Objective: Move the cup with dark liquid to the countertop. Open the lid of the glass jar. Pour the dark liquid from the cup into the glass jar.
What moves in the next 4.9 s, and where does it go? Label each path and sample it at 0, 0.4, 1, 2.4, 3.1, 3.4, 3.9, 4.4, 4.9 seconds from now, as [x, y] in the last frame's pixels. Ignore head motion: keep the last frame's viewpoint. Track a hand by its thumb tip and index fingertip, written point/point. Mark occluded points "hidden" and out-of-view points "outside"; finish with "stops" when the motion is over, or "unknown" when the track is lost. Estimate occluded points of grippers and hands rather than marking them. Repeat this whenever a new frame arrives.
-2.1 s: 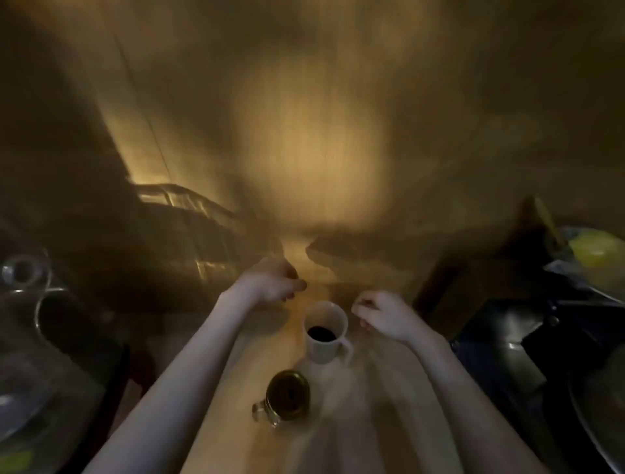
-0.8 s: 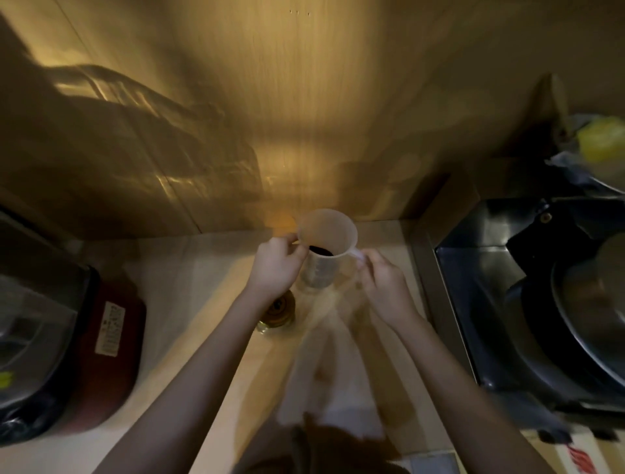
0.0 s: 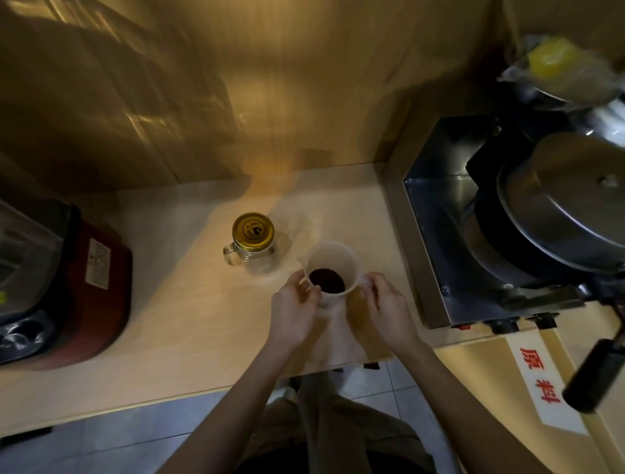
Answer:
translucent plastic measuring cup: [330, 274] [334, 278] [335, 279] [335, 279] [335, 279] [335, 279] [335, 279] [333, 279] [328, 256]
gold metal jar lid: [253, 231] [253, 231] [253, 231] [295, 209] [298, 234] [299, 231] [298, 237] stops
left hand: [316, 282]/[310, 264] [321, 289]/[314, 270] [283, 265]/[289, 269] [261, 258]/[238, 225] [261, 261]/[239, 227] [264, 255]/[242, 225] [252, 268]/[232, 243] [241, 257]/[243, 261] [232, 247]/[243, 266]
right hand: [365, 284]/[361, 279] [368, 290]/[364, 280] [344, 243]/[334, 229] [283, 219]/[296, 193] [302, 252]/[295, 219] [304, 237]/[307, 214] [368, 266]/[354, 260] [357, 293]/[358, 304] [360, 250]/[357, 262]

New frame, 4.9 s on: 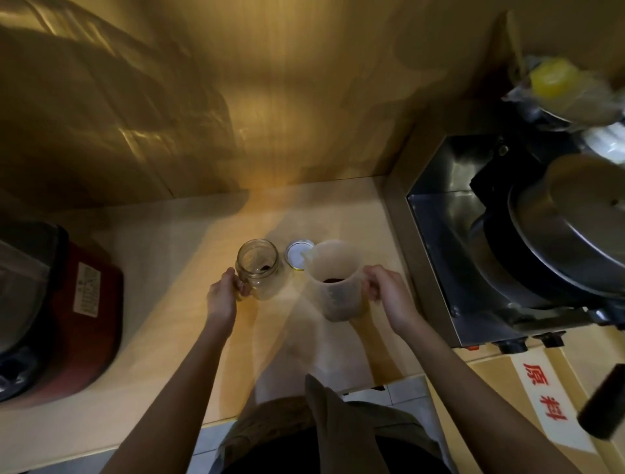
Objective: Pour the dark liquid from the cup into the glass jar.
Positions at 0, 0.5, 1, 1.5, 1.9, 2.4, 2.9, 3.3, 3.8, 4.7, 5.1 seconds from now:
translucent plastic measuring cup: [336, 279] [341, 227] [319, 190] [319, 168] [316, 158] [317, 144] [315, 139] [310, 134] [309, 127] [306, 127] [304, 114]
glass jar with handle: [260, 269] [270, 266] [263, 251] [273, 241] [275, 236] [277, 225] [276, 220] [273, 218] [276, 215] [272, 215] [273, 211]
left hand: [233, 269]/[245, 289] [238, 238]/[242, 270] [228, 217]/[224, 254] [233, 208]/[232, 247] [235, 205]/[233, 243] [237, 193]/[236, 231] [236, 190]/[232, 229] [232, 187]/[230, 225] [230, 184]/[232, 220] [226, 182]/[228, 218] [228, 178]/[229, 215]
right hand: [367, 271]/[366, 285] [362, 185]/[364, 215] [300, 137]/[337, 160] [282, 115]/[313, 137] [278, 110]/[321, 127] [275, 97]/[310, 118] [276, 101]/[315, 120] [274, 90]/[312, 110] [269, 72]/[315, 101] [260, 80]/[302, 107] [266, 68]/[311, 103]

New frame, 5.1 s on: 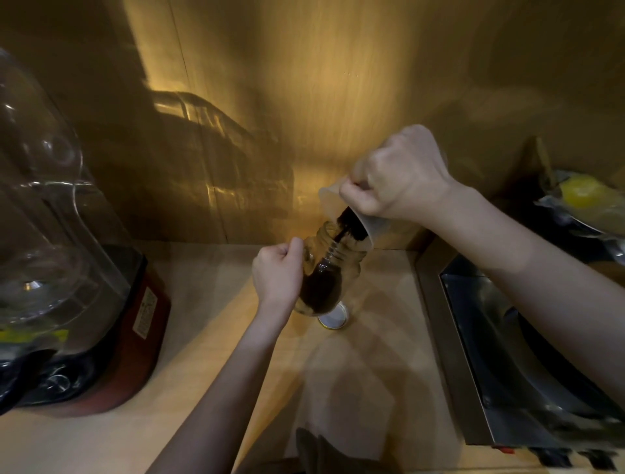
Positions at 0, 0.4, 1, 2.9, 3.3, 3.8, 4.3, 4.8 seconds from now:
translucent plastic measuring cup: [371, 202] [371, 201] [372, 196] [367, 183] [368, 177] [367, 172] stops
right hand: [350, 169]/[377, 195] [344, 172]/[371, 197] [340, 174]/[367, 197] [345, 204]/[349, 196] [343, 177]/[370, 201] [342, 179]/[370, 201] [342, 177]/[371, 199] [339, 177]/[365, 197]

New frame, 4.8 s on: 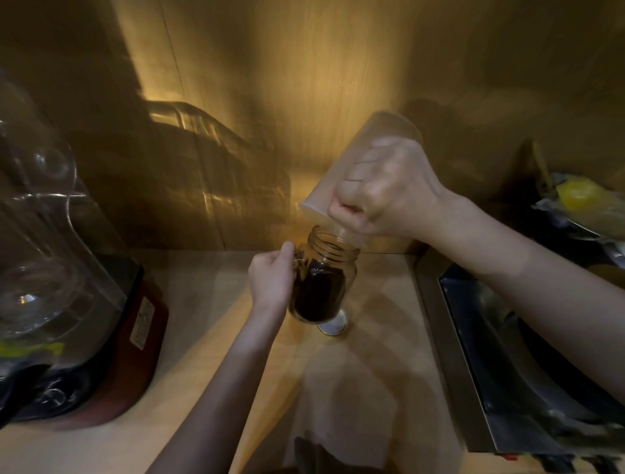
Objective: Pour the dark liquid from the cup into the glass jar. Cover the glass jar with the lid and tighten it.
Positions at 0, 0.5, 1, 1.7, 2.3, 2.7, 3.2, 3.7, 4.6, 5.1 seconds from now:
translucent plastic measuring cup: [360, 177] [348, 221] [358, 279] [315, 264] [318, 268] stops
glass jar with handle: [323, 277] [318, 286] [299, 320] [295, 340] [297, 343] [298, 345] [299, 337] [290, 339] stops
gold metal jar lid: [332, 323] [332, 323] [332, 323] [332, 323] [332, 323] [330, 321] [334, 319] [296, 331] stops
left hand: [289, 244]/[296, 275] [290, 255]/[291, 277] [269, 304]/[276, 318] [272, 327]/[275, 336] [273, 327]/[280, 340] [276, 326]/[282, 342] [305, 363]/[291, 312] stops
right hand: [334, 186]/[361, 206] [367, 182]/[389, 209] [379, 256]/[385, 270] [335, 253]/[343, 267] [357, 270]/[350, 274] [319, 336]/[337, 305] [336, 343]/[328, 291] [293, 357]/[274, 302] [301, 335]/[312, 308] [303, 353]/[287, 306]

